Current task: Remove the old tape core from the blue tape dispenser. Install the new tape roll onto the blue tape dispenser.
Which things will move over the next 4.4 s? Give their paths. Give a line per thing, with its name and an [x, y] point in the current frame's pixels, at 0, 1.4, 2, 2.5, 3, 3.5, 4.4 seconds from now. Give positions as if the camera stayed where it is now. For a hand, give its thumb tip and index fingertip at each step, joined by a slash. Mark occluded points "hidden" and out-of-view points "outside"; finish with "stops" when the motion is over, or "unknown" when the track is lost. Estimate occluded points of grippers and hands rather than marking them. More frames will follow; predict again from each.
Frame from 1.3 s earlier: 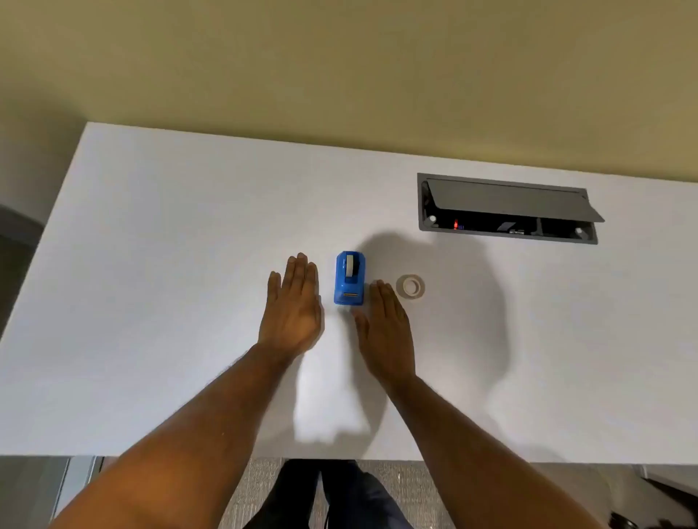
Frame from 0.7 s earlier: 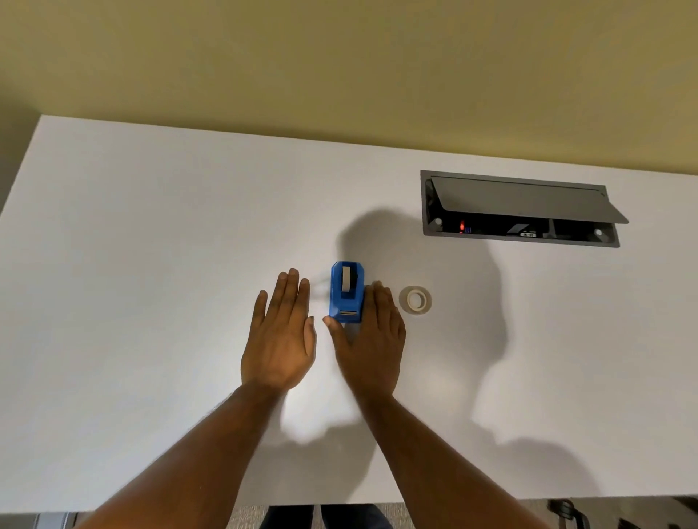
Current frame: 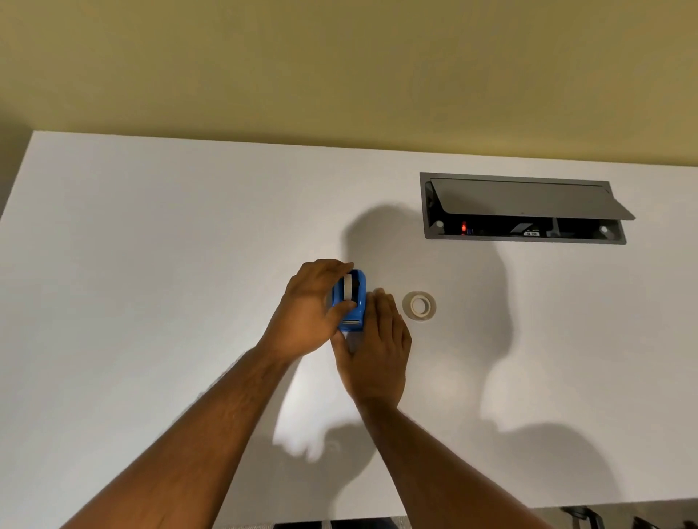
white empty tape core: [348, 287] [349, 282] [333, 291] [322, 319] [292, 317] [277, 302] [273, 307]
black dispenser spindle: [354, 287] [356, 283] [342, 290] [334, 314] [335, 321] [349, 328] [344, 329]
left hand: [350, 302]/[346, 266] [353, 288]/[351, 273] [337, 302]/[339, 271] [333, 324]/[336, 297] [296, 324]/[297, 295] [278, 314]/[273, 305] [339, 340]/[345, 316]
right hand: [336, 325]/[374, 296] [335, 325]/[373, 295] [345, 327]/[375, 295] [340, 314]/[338, 301] [332, 323]/[335, 313] [346, 330]/[350, 318] [350, 332]/[347, 326]

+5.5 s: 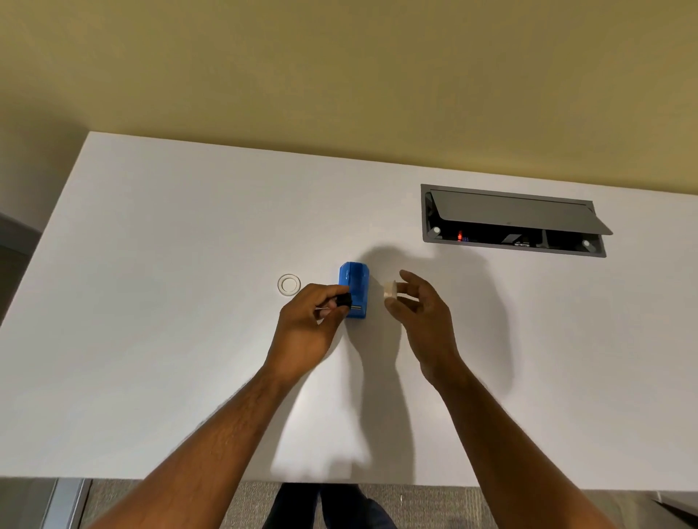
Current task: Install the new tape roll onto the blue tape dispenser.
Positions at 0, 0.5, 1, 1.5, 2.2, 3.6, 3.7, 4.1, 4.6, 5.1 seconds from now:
black dispenser spindle: [344, 300] [357, 290] [354, 291] [362, 293] [355, 288] [359, 294] [358, 294] [359, 292] [375, 309] [390, 326]
beige tape roll: [390, 291] [368, 292] [362, 293] [360, 293] [359, 288] [363, 296] [362, 296] [361, 294] [363, 290] [356, 278]
left hand: [341, 308]/[348, 289] [352, 296]/[356, 278] [345, 294]/[357, 280] [350, 295]/[356, 282] [363, 296]/[362, 268] [368, 307]/[367, 278] [368, 307]/[366, 279] [368, 304]/[370, 278] [366, 289]/[367, 283] [357, 280]/[362, 278]
right hand: [389, 296]/[401, 272] [368, 295]/[371, 273] [361, 299]/[365, 274] [360, 300]/[363, 275] [376, 287]/[369, 274] [378, 297]/[376, 294] [378, 298]/[377, 298] [385, 301]/[381, 306] [386, 288]/[385, 292] [386, 287]/[382, 285]

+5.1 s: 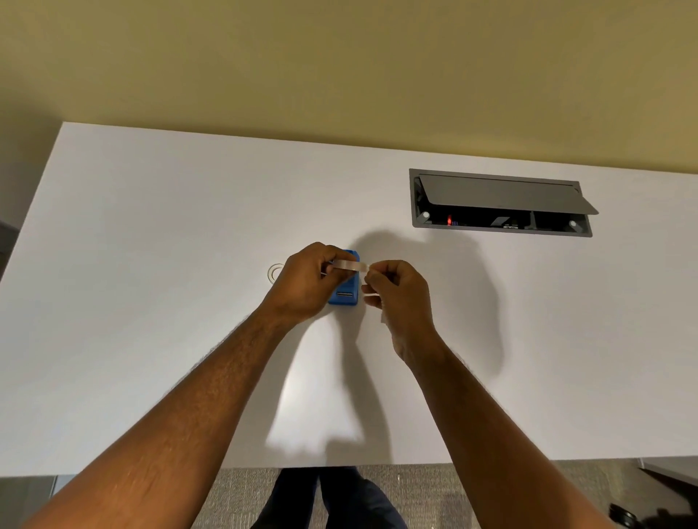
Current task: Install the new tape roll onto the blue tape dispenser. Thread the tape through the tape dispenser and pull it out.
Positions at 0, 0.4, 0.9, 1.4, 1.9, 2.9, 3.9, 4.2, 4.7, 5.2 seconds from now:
black dispenser spindle: [382, 312] [395, 325] [388, 305] [353, 270] [351, 272] [347, 282] [335, 260] [351, 259] stops
left hand: [346, 268]/[352, 265] [340, 259]/[342, 254] [338, 254]/[341, 265] [344, 283]/[340, 263] [349, 282]/[353, 260] [339, 282]/[351, 271] [336, 261]/[350, 255] [340, 259]/[355, 257] stops
right hand: [375, 274]/[372, 271] [432, 298]/[430, 300] [384, 309]/[385, 296] [361, 273]/[355, 261] [351, 277]/[356, 270] [367, 278]/[361, 276] [352, 293]/[349, 290] [347, 296]/[346, 294] stops

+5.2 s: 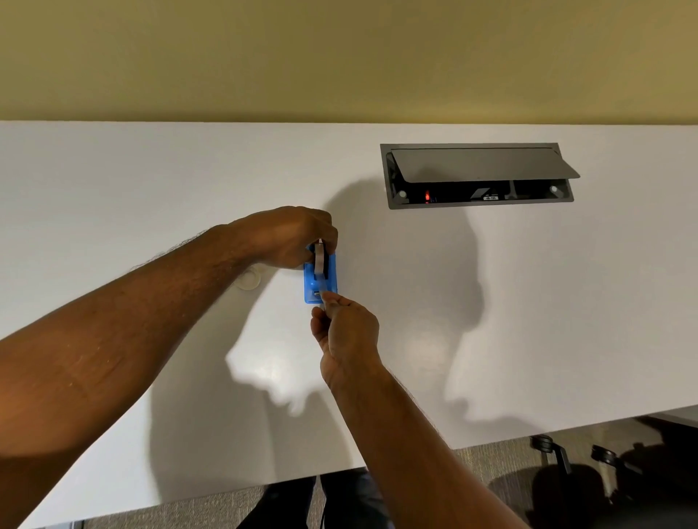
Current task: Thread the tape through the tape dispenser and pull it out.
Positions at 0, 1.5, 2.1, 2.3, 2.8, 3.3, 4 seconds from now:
left hand: [307, 257]/[329, 253] [305, 257]/[329, 247] [304, 268]/[335, 248] stops
right hand: [319, 297]/[321, 300] [323, 300]/[319, 299] [323, 304]/[322, 306] [324, 308]/[322, 310] [321, 308]/[320, 308] [324, 303]/[322, 308] [324, 301]/[348, 304]

